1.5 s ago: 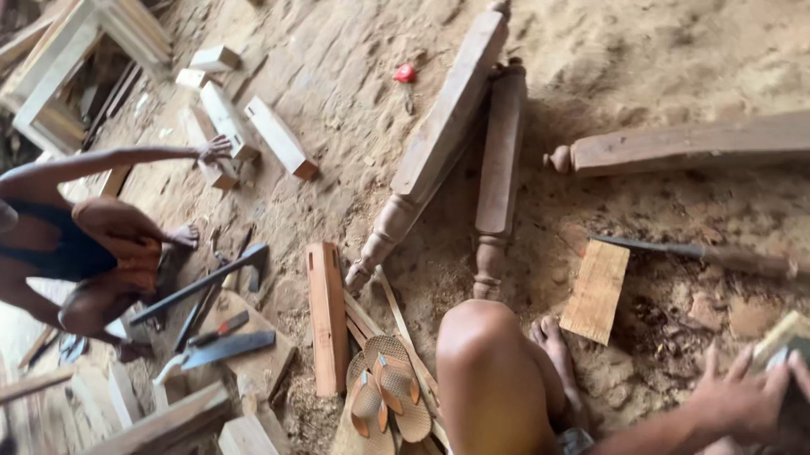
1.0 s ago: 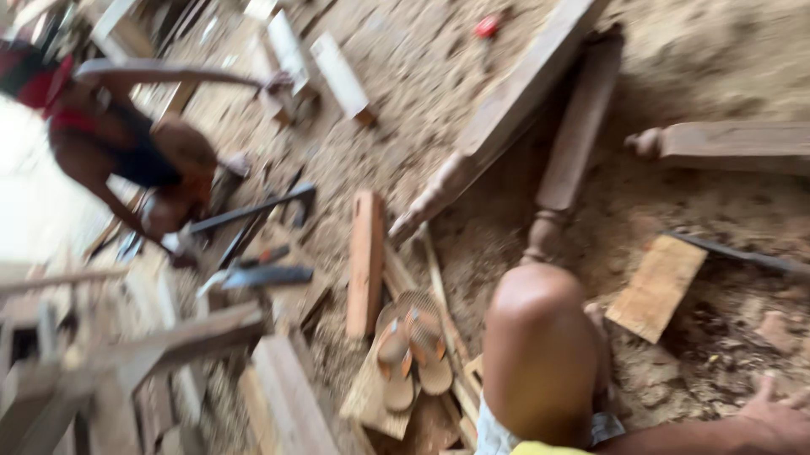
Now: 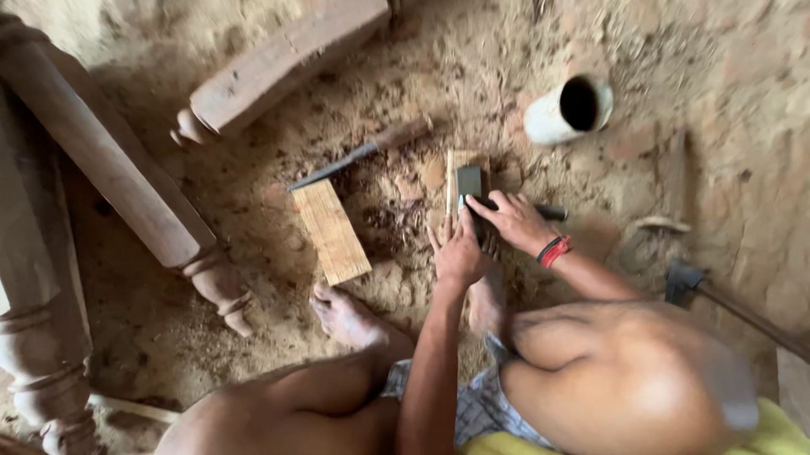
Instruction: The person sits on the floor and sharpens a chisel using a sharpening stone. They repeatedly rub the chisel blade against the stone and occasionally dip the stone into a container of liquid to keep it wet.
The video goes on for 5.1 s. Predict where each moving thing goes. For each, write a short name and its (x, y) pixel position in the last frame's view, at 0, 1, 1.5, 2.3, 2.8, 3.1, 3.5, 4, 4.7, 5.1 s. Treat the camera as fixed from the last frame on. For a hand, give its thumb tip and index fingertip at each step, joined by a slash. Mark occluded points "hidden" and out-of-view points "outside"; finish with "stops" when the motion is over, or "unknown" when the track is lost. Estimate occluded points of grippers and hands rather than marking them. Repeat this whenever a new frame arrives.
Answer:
dark-handled chisel: (539, 211) (528, 185) (527, 189) (526, 225) (529, 206) (535, 191) (536, 201) (531, 222) (527, 210) (521, 233)
left hand: (484, 253)/(459, 206) (482, 228)/(451, 192) (480, 220)/(456, 184) (485, 271)/(453, 228) (489, 250)/(457, 208) (481, 246)/(460, 195) (499, 255)/(459, 203) (498, 284)/(461, 233) (482, 263)/(449, 215) (486, 286)/(448, 232)
right hand: (501, 215)/(466, 198) (482, 190)/(447, 176) (475, 196)/(450, 179) (485, 231)/(452, 218) (492, 212)/(456, 203) (497, 202)/(466, 188) (499, 207)/(465, 196) (493, 230)/(464, 223) (475, 216)/(450, 202) (469, 236)/(441, 224)

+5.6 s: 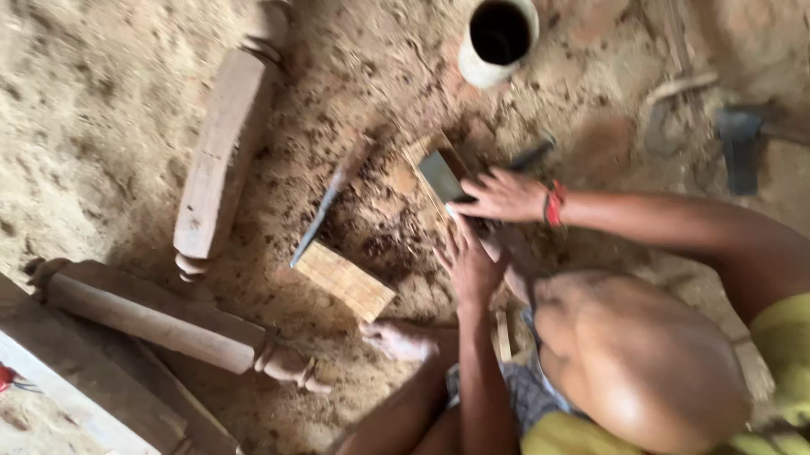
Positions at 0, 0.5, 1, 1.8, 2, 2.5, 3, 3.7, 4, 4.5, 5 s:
dark-handled chisel: (516, 163) (521, 163) (513, 147) (501, 134) (494, 120) (493, 115) (439, 135) (436, 140) (458, 155) (529, 148) (527, 158)
left hand: (505, 242)/(449, 206) (506, 235)/(451, 200) (506, 228)/(447, 195) (487, 213)/(441, 177) (479, 191)/(430, 163) (471, 189)/(431, 165) (477, 173)/(416, 142) (478, 188)/(422, 151) (496, 207)/(443, 168) (489, 209)/(454, 183) (514, 224)/(465, 193)
right hand: (474, 193)/(437, 199) (478, 187)/(439, 194) (473, 180)/(438, 188) (461, 172)/(425, 176) (454, 154)/(415, 156) (460, 149)/(423, 147) (449, 144)/(411, 139) (452, 143)/(410, 148) (467, 153)/(431, 160) (484, 176)/(450, 182) (479, 174)/(442, 185)

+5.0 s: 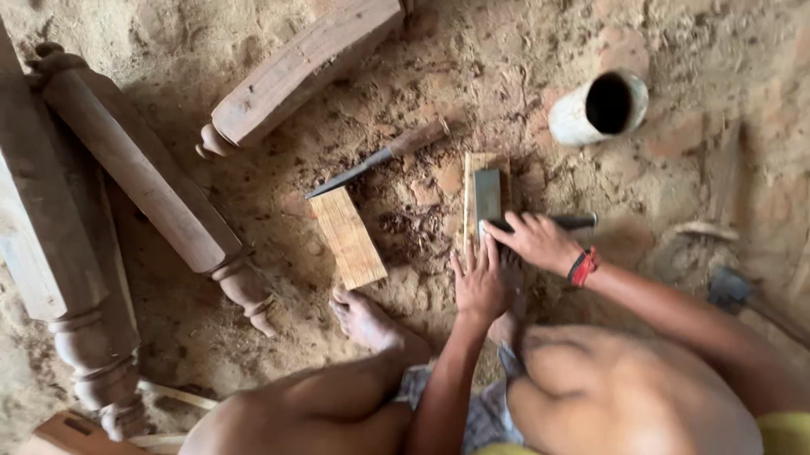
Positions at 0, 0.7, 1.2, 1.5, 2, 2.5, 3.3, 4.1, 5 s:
dark-handled chisel: (558, 222) (564, 194) (562, 207) (558, 198) (560, 185) (558, 180) (562, 228) (553, 177) (563, 217)
left hand: (514, 273)/(488, 224) (502, 246)/(487, 196) (513, 259)/(492, 215) (512, 248)/(482, 201) (510, 236)/(481, 190) (513, 244)/(478, 191) (519, 289)/(487, 236) (496, 237)/(479, 191) (517, 281)/(491, 230)
right hand: (510, 215)/(475, 206) (517, 197)/(485, 183) (506, 204)/(473, 191) (503, 195)/(470, 177) (501, 184)/(465, 166) (497, 182)/(469, 165) (499, 227)/(469, 211) (492, 178)/(467, 155) (498, 221)/(474, 207)

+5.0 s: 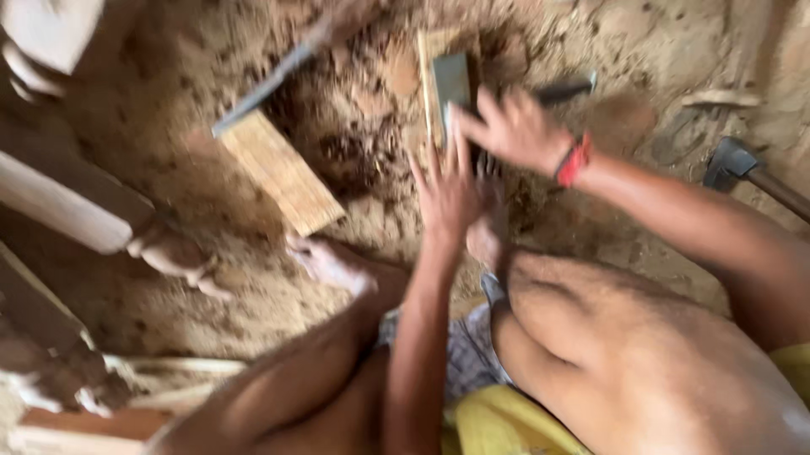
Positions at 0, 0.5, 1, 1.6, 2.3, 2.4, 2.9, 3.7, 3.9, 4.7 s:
dark-handled chisel: (548, 95) (544, 104) (542, 116) (538, 91) (534, 50) (537, 40) (534, 36) (537, 116) (534, 44) (545, 56)
left hand: (494, 181)/(460, 123) (483, 185)/(457, 125) (485, 189)/(447, 132) (482, 179)/(446, 119) (469, 130)/(433, 72) (474, 123)/(435, 64) (472, 122)/(434, 60) (485, 194)/(451, 137) (470, 131)/(436, 74) (486, 142)/(444, 75)
right hand: (467, 112)/(435, 97) (467, 121)/(432, 107) (463, 122)/(428, 104) (464, 108)/(426, 93) (460, 61)/(420, 42) (458, 50)/(414, 32) (457, 48)/(418, 30) (468, 121)/(430, 110) (460, 62)/(421, 40) (478, 64)/(432, 47)

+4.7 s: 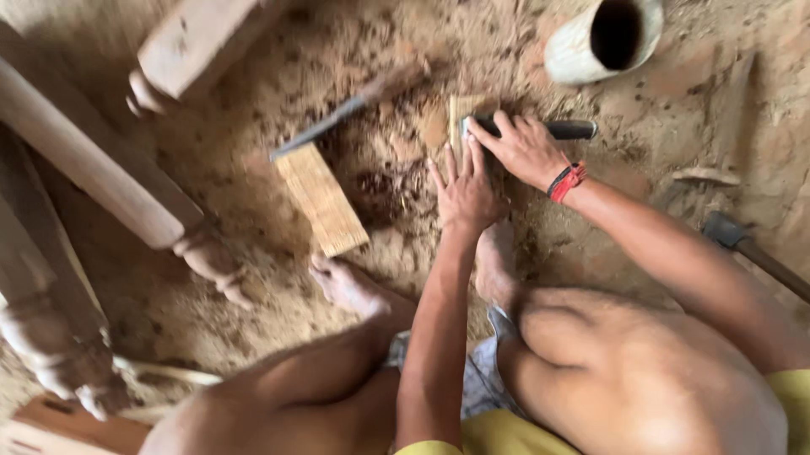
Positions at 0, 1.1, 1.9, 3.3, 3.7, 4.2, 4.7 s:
dark-handled chisel: (556, 130) (562, 175) (569, 154) (569, 123) (564, 161) (566, 168) (555, 175)
left hand: (501, 197)/(470, 138) (505, 227)/(488, 187) (515, 216)/(491, 168) (496, 166)/(481, 123) (500, 217)/(483, 177) (501, 220)/(485, 182) (503, 238)/(473, 187)
right hand: (500, 131)/(463, 114) (513, 181)/(483, 166) (521, 157)/(489, 144) (520, 125)/(486, 108) (514, 161)/(481, 153) (507, 163)/(475, 161) (502, 174)/(466, 164)

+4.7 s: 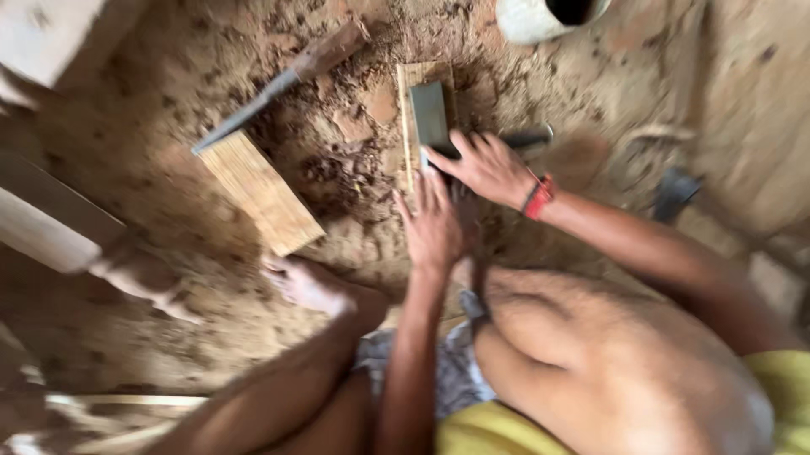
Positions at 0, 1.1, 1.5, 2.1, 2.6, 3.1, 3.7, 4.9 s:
dark-handled chisel: (513, 140) (503, 138) (498, 85) (506, 101) (507, 81) (511, 82) (513, 95) (515, 140)
left hand: (465, 211)/(429, 160) (457, 200)/(429, 148) (449, 150)/(408, 101) (460, 167)/(414, 120) (451, 152)/(415, 103) (453, 158)/(418, 100) (466, 173)/(423, 110) (471, 213)/(434, 157)
right hand: (458, 142)/(419, 135) (448, 144)/(412, 132) (443, 96)/(403, 82) (448, 110)/(409, 101) (447, 96)/(407, 83) (456, 92)/(416, 80) (455, 98)/(419, 87) (460, 142)/(426, 138)

